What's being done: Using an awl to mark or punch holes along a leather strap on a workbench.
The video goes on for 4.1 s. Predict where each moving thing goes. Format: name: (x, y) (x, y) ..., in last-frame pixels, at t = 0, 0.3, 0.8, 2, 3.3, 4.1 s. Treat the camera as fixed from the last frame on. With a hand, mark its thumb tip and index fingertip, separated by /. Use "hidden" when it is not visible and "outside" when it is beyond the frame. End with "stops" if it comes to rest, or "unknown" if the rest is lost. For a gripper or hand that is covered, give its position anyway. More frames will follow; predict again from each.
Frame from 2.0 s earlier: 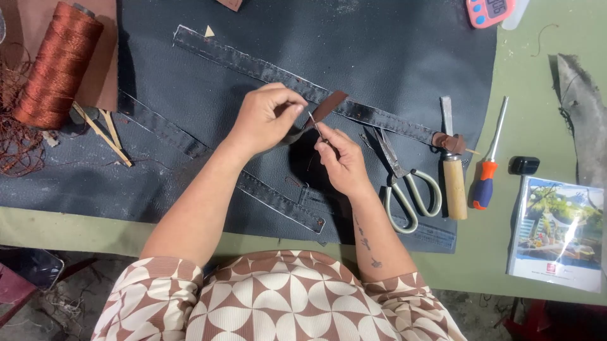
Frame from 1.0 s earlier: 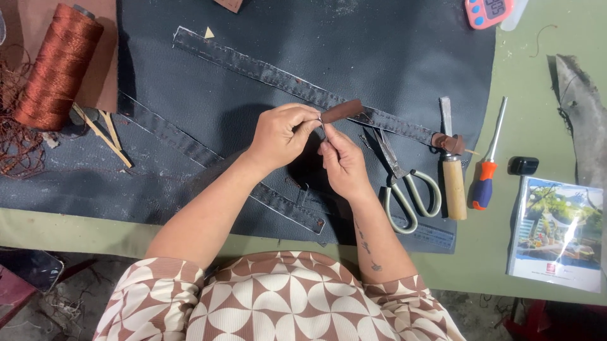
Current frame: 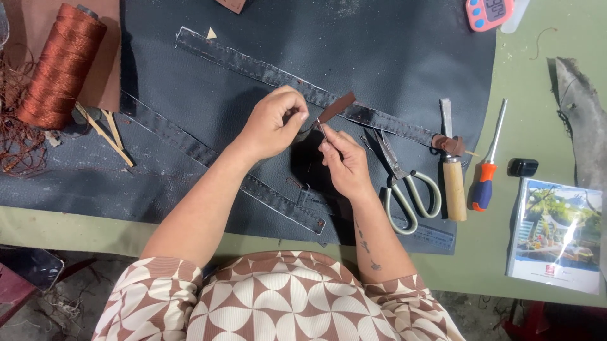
wooden-handled awl: (331, 146) (331, 143) (331, 154) (325, 155) stops
brown leather strap: (305, 130) (309, 133) (313, 128) (261, 153) (253, 145) (256, 141)
left hand: (303, 114)/(305, 117) (313, 121)/(326, 110) (308, 121)/(315, 124) (314, 128)/(318, 99) (310, 126)/(315, 125) (317, 126)/(316, 121)
right hand: (326, 144)/(323, 124) (331, 143)/(325, 125) (327, 146)/(317, 143) (323, 145)/(313, 138) (319, 153)/(313, 144) (321, 155)/(316, 145)

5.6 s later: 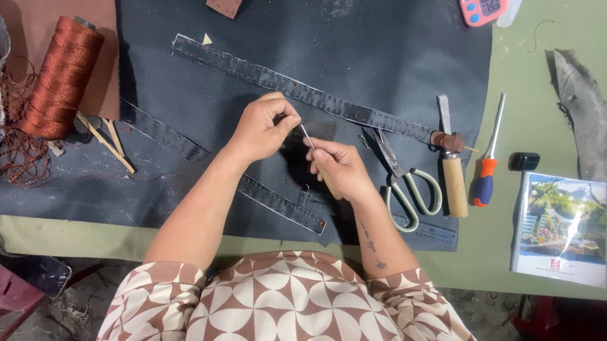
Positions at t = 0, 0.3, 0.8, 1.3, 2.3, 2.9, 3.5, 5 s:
wooden-handled awl: (318, 156) (328, 163) (322, 163) (317, 162) (315, 162) (317, 160) (319, 166) (321, 164)
brown leather strap: (292, 131) (293, 132) (303, 123) (263, 117) (231, 139) (235, 138) (242, 137) (241, 142)
length of brown thread: (171, 173) (169, 171) (170, 173) (211, 138) (210, 139) (211, 142) (204, 160) (206, 170)
left hand: (297, 117)/(296, 123) (298, 116)/(298, 124) (300, 120)/(299, 127) (287, 107)/(292, 107) (294, 123)/(301, 119) (298, 122)/(301, 115) (304, 128)/(307, 133) (300, 131)/(313, 121)
right hand: (315, 153)/(306, 141) (328, 149)/(305, 144) (315, 160)/(306, 132) (312, 155)/(305, 136) (310, 152)/(303, 137) (308, 150)/(306, 135) (313, 151)/(306, 141) (315, 152)/(308, 142)

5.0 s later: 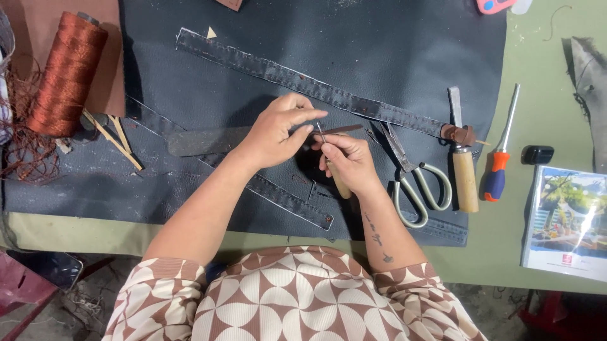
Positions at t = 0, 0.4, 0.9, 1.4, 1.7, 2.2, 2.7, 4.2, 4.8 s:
brown leather strap: (249, 137) (239, 139) (237, 139) (229, 139) (231, 139) (233, 140) (258, 139) (258, 146) (254, 148)
length of brown thread: (213, 166) (204, 168) (191, 170) (178, 172) (175, 174) (175, 174) (217, 184) stops
left hand: (308, 125)/(322, 115) (309, 133)/(311, 134) (303, 136)/(320, 128) (303, 131)/(309, 132) (304, 123)/(307, 125) (302, 115)/(304, 118) (317, 122)/(323, 111) (319, 121)/(322, 128) (320, 122)/(322, 131)
right hand: (323, 146)/(315, 136) (320, 149)/(313, 142) (316, 152)/(308, 146) (316, 150)/(308, 144) (317, 150)/(308, 143) (319, 146)/(311, 138) (324, 141)/(315, 129) (327, 147)/(321, 134) (325, 153)/(323, 132)

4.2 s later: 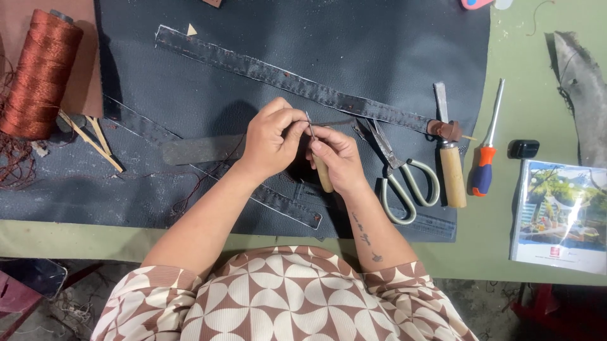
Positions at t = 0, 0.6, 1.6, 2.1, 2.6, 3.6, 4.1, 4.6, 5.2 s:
wooden-handled awl: (318, 154) (320, 158) (320, 166) (316, 160) (318, 160) (316, 152) (317, 140) (317, 141) (322, 139)
brown leather strap: (242, 145) (238, 147) (225, 144) (224, 143) (222, 146) (265, 145) (268, 139) (270, 139) (272, 142)
length of brown thread: (197, 185) (195, 183) (173, 173) (170, 171) (170, 172) hidden hidden hidden hidden
left hand: (302, 118)/(306, 125) (304, 119)/(306, 128) (293, 121)/(296, 128) (294, 121)/(297, 127) (292, 121)/(296, 125) (299, 119)/(300, 124) (295, 107)/(299, 107) (291, 105)/(297, 105) (297, 114)/(300, 113)
right hand: (313, 144)/(307, 131) (312, 151)/(309, 129) (312, 154)/(298, 132) (313, 152)/(299, 133) (313, 153)/(303, 136) (313, 150)/(304, 138) (309, 148)/(317, 134) (321, 135)/(310, 132) (326, 133)/(315, 130)

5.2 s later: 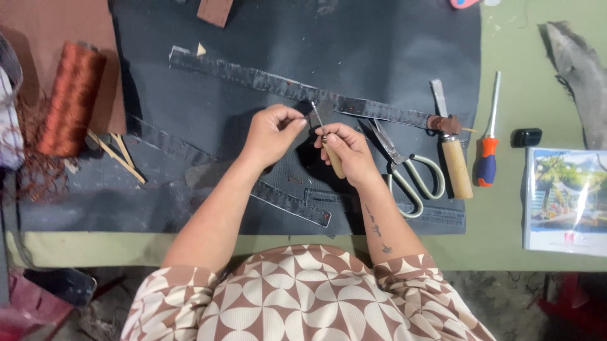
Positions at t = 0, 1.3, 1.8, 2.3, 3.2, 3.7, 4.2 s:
wooden-handled awl: (326, 140) hidden hidden (548, 213) (366, 171) (347, 168) (350, 166)
brown leather strap: (280, 147) (283, 130) (270, 124) (278, 123) (258, 152) stops
length of brown thread: hidden (446, 170) (405, 215) (411, 214) (438, 242) stops
left hand: (301, 119)/(304, 118) (288, 115)/(291, 115) (273, 105)/(280, 102) (278, 102)/(282, 100) (434, 334)/(452, 332) unknown

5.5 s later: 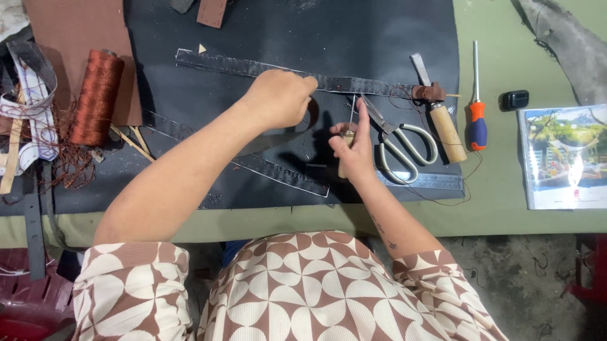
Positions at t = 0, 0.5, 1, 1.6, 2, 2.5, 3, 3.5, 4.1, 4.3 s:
wooden-handled awl: (348, 137) (358, 129) (427, 95) (304, 124) stops
brown leather strap: (294, 133) (323, 128) (356, 108) (345, 111) (340, 108) (343, 110) (341, 108) (343, 109) (340, 104) (340, 104)
left hand: (307, 99)/(308, 94) (288, 105)/(294, 116) (290, 122)/(302, 117) (288, 100)/(289, 91) (278, 92)/(285, 91) (277, 98)/(284, 92) stops
right hand: (331, 136)/(362, 101) (340, 142)/(341, 112) (405, 91)/(423, 60) (306, 129)/(299, 113) (304, 131)/(298, 116) stops

